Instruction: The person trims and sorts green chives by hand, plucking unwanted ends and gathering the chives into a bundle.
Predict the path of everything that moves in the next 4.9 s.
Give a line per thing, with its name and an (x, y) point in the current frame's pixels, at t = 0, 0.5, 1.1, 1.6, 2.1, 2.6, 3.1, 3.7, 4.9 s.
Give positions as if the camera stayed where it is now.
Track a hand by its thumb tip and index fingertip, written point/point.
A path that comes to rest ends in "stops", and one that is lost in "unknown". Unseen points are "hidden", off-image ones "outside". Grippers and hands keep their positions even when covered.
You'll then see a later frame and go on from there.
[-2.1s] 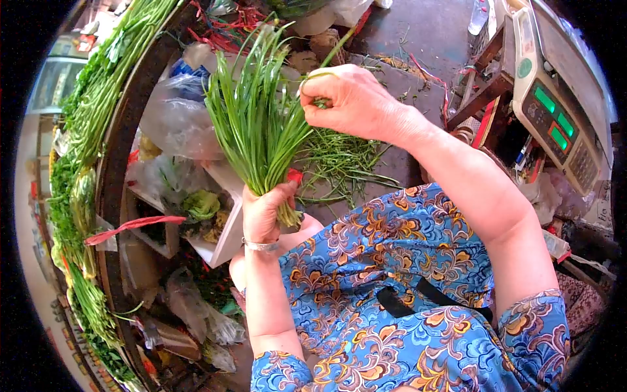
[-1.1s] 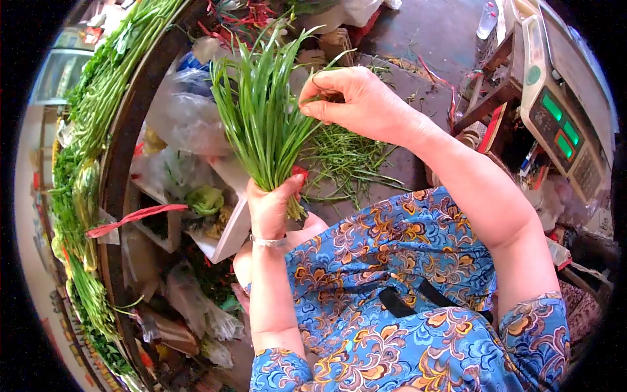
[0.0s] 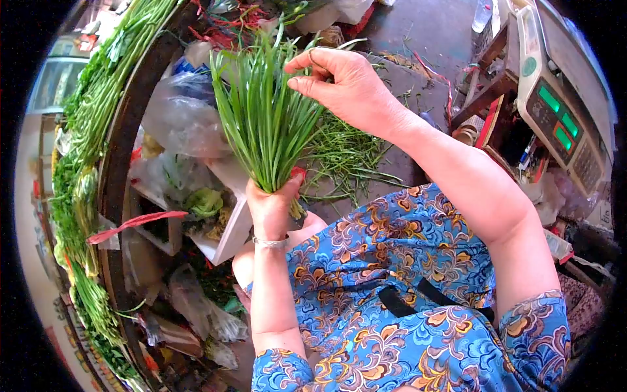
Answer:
bunch of green chives: (267, 125) (270, 124) (270, 124) (263, 124) (267, 125) (271, 123) (270, 124) (283, 121) (272, 124)
right hand: (295, 87)/(299, 74) (303, 97)/(303, 83) (299, 96)/(294, 91) (307, 92)/(308, 89) (299, 104)/(299, 99) (298, 104)/(295, 109) (311, 130)/(306, 123) (315, 153)/(315, 146) (309, 125)/(311, 118)

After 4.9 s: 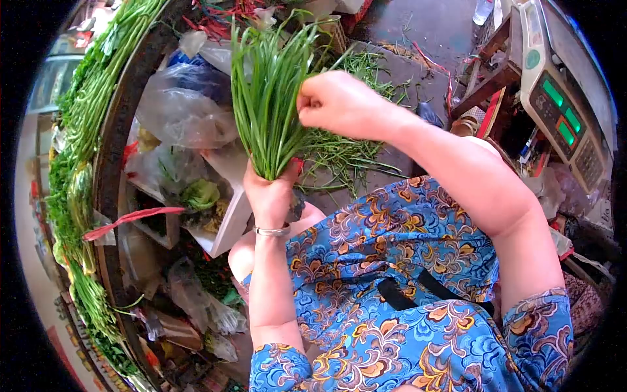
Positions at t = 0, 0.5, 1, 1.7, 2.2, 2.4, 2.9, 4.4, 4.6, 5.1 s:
bunch of green chives: (268, 113) (238, 119) (244, 113) (261, 111) (278, 110) (275, 108) (276, 110) stops
left hand: (294, 160)/(280, 147) (272, 164)/(259, 153) (278, 164)/(268, 153) (291, 170)/(281, 157) (303, 171)/(295, 155) (301, 173)/(292, 157) (299, 173)/(291, 157) (303, 175)/(294, 161) stops
right hand: (306, 114)/(309, 107) (353, 112)/(341, 104) (353, 117)/(329, 103) (320, 67)/(318, 56) (318, 82)/(317, 75) (320, 85)/(319, 80) (340, 30)/(335, 30) (331, 42)/(330, 44) (326, 56)/(323, 50) (321, 77)/(325, 71)

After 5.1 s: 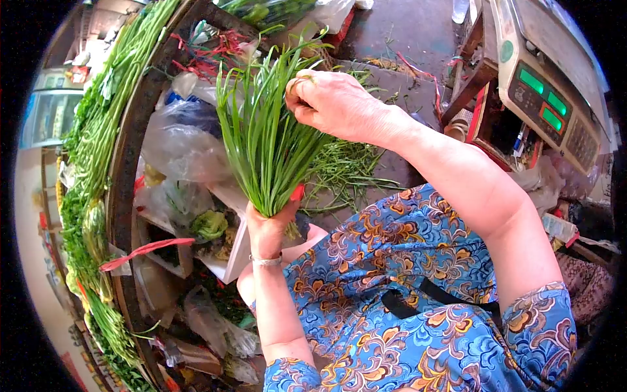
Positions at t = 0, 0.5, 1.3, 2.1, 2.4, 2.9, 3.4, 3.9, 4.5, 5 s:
bunch of green chives: (268, 147) (237, 153) (230, 149) (233, 152) (233, 153) (231, 154) (231, 155) (234, 154) (230, 152) (226, 153)
left hand: (297, 199)/(288, 189) (270, 200)/(260, 190) (267, 208)/(262, 195) (268, 210)/(264, 192) (270, 211)/(265, 191) (269, 213)/(266, 195) (267, 213)/(264, 194) (267, 213)/(267, 197) (264, 217)/(265, 194) (261, 226)/(264, 201)
right hand: (297, 112)/(301, 105) (327, 58)/(322, 55) (326, 93)/(319, 82) (313, 79)/(314, 83) (307, 86)/(300, 72) (308, 88)/(308, 82) (306, 92)/(300, 86) (317, 67)/(319, 63) (326, 103)/(322, 101) (322, 99)/(325, 98)

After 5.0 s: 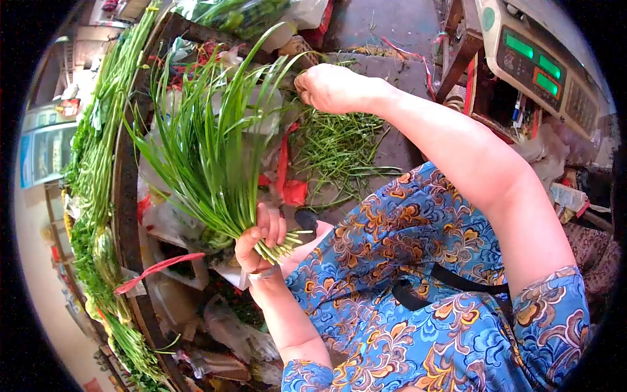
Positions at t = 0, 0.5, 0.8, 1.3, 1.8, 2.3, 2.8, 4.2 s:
bunch of green chives: (213, 165) (212, 166) (215, 160) (215, 162) (218, 162) (191, 182) (196, 183) (208, 151)
left hand: (257, 232)/(257, 206) (256, 230)/(257, 208) (260, 231)/(261, 199) (258, 229)/(260, 204) (260, 227)/(261, 200) (231, 226)/(236, 229) (239, 223)/(243, 226) (270, 190)/(252, 172)
right hand: (304, 95)/(308, 93) (287, 92)/(282, 83) (264, 109)/(259, 98) (276, 105)/(271, 97) (282, 85)/(287, 81) (310, 69)/(314, 66) (321, 82)/(308, 80) (283, 184)/(279, 165)

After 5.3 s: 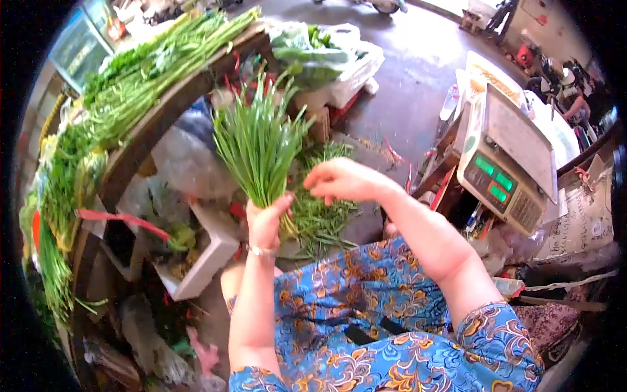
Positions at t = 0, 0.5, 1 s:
right hand: (316, 192)/(309, 187) (312, 177)/(308, 172) (297, 187)/(298, 181)

